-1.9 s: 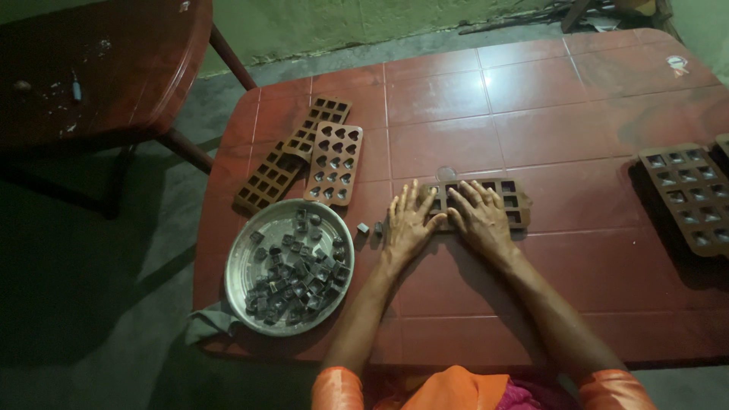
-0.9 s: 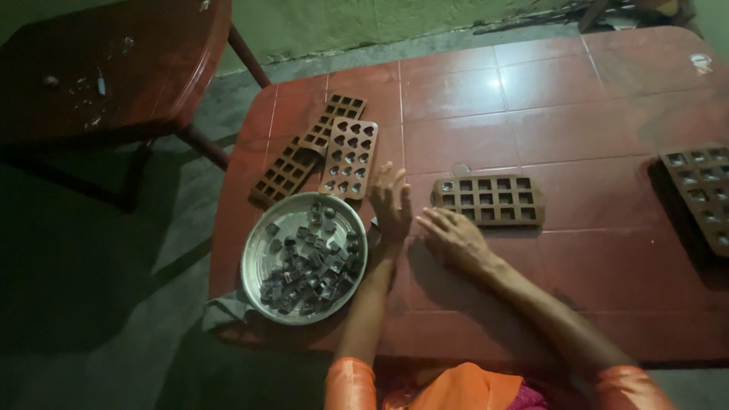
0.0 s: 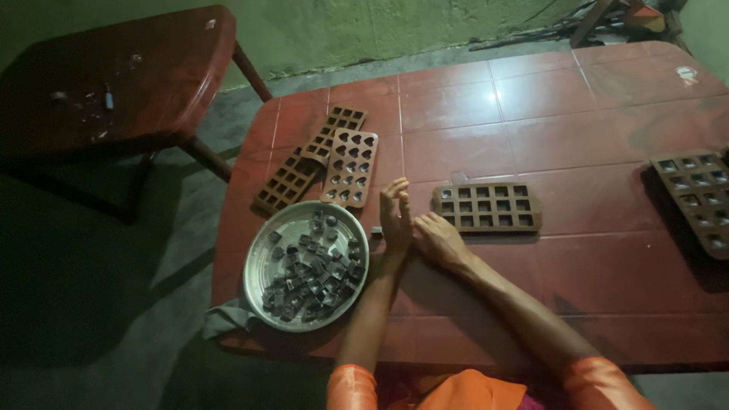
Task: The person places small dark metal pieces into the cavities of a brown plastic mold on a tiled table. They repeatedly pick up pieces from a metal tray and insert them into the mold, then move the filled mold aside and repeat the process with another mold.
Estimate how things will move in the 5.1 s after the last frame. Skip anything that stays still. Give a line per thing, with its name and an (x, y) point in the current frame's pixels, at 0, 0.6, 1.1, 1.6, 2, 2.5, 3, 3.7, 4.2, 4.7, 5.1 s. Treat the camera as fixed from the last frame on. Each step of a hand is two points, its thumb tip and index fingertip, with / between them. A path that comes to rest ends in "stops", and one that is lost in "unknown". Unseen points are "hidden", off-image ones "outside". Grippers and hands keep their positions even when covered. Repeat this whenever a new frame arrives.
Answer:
small dark metal cube: hidden (434, 237) (430, 238) (425, 240) (425, 240) (423, 236) (424, 231) (434, 210) (441, 206) stops
left hand: (403, 196)/(403, 185) (430, 207)/(434, 200) (440, 248)/(441, 228) (426, 248)/(414, 229) (423, 248)/(410, 235) (421, 245)/(413, 233) (422, 244)/(415, 229) (433, 230)/(425, 208) (443, 222)/(434, 204) stops
right hand: (411, 238)/(411, 224) (442, 237)/(436, 226) (455, 226)/(450, 220) (441, 247)/(435, 234) (436, 247)/(431, 234) (437, 247)/(430, 230) (437, 248)/(430, 225) (445, 234)/(443, 207) (450, 224)/(451, 200) stops

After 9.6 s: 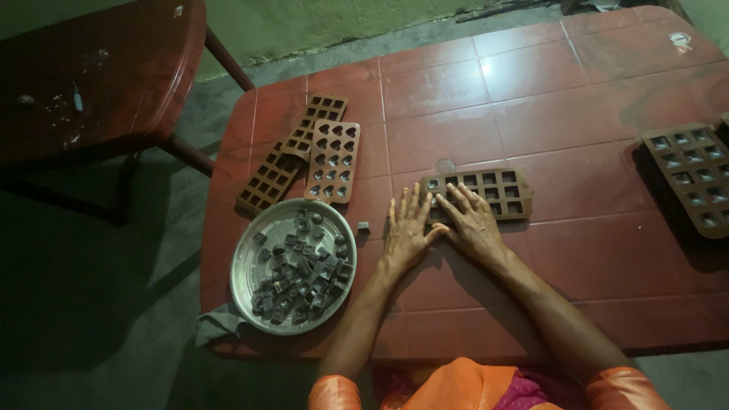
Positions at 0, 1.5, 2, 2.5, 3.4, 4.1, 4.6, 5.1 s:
small silvery metal cube: (363, 228) (413, 227) (410, 222) (417, 225) (437, 210) stops
left hand: (446, 230)/(429, 193) (410, 219)/(408, 210) (414, 229)/(407, 209) (418, 231)/(415, 212) (435, 223)/(431, 196) (436, 225)/(433, 202) (434, 225)/(430, 205) (435, 226)/(430, 207)
right hand: (438, 228)/(440, 194) (441, 225)/(437, 206) (445, 226)/(438, 209) (440, 230)/(437, 209) (444, 219)/(445, 200) stops

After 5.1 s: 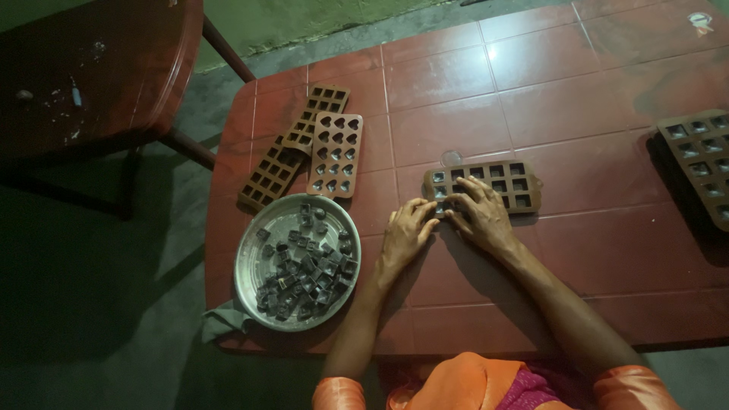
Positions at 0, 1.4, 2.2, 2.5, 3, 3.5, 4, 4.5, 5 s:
left hand: (437, 223)/(432, 203) (428, 223)/(437, 197) (425, 227)/(438, 196) (428, 232)/(436, 199) (397, 250)/(390, 225) (332, 292)/(311, 269) (367, 287)/(344, 259) (360, 275)/(345, 260) (365, 275)/(350, 264)
right hand: (448, 216)/(449, 198) (446, 218)/(445, 198) (448, 219)/(446, 207) (449, 226)/(445, 210) (433, 248)/(423, 238) (434, 268)/(419, 258) (433, 266)/(421, 259) stops

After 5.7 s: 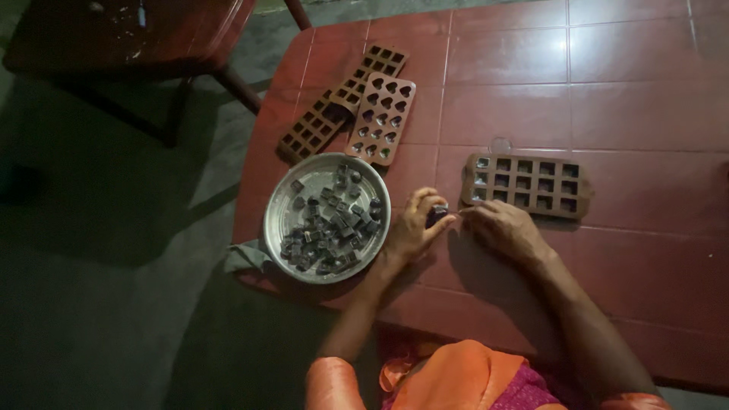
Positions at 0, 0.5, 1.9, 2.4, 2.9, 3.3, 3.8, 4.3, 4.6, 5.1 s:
handful of dark metal cubes: (437, 214) (408, 201) stops
small dark metal cube: hidden hidden hidden hidden hidden (481, 172) (492, 174) (488, 168) (490, 166) (493, 159)
left hand: (449, 219)/(439, 201) (410, 208)/(408, 195) (460, 180)/(458, 160) (487, 160)/(495, 149) (481, 177)/(481, 155) (489, 182)/(483, 160) (479, 178)/(482, 162) (483, 177)/(485, 157) (484, 180)/(488, 162) (484, 171)/(483, 153)
right hand: (471, 224)/(464, 215) (482, 208)/(477, 198) (531, 161)/(529, 149) (494, 177)/(500, 155) (482, 185)/(482, 169) (485, 186)/(487, 165) (497, 180)/(502, 156) (494, 171)/(504, 146) (502, 164)/(503, 154) (498, 174)/(503, 147)

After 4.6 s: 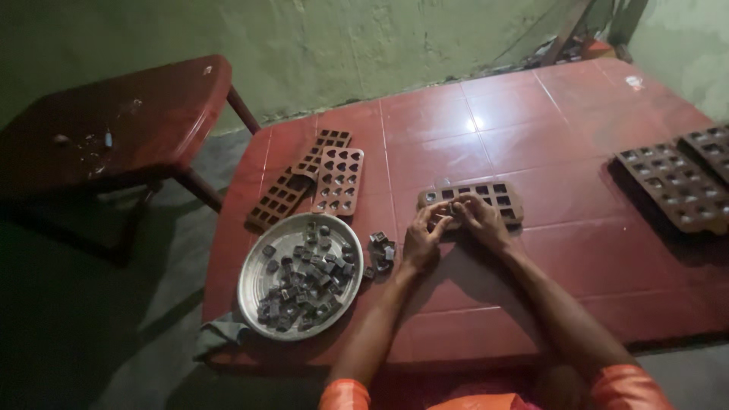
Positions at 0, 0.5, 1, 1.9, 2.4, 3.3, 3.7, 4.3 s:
small dark metal cube: (449, 210) (449, 203) (454, 204) (456, 190) stops
right hand: (458, 207)/(456, 201) (457, 216)/(454, 193) (457, 211)/(459, 191) (459, 197)/(459, 182) stops

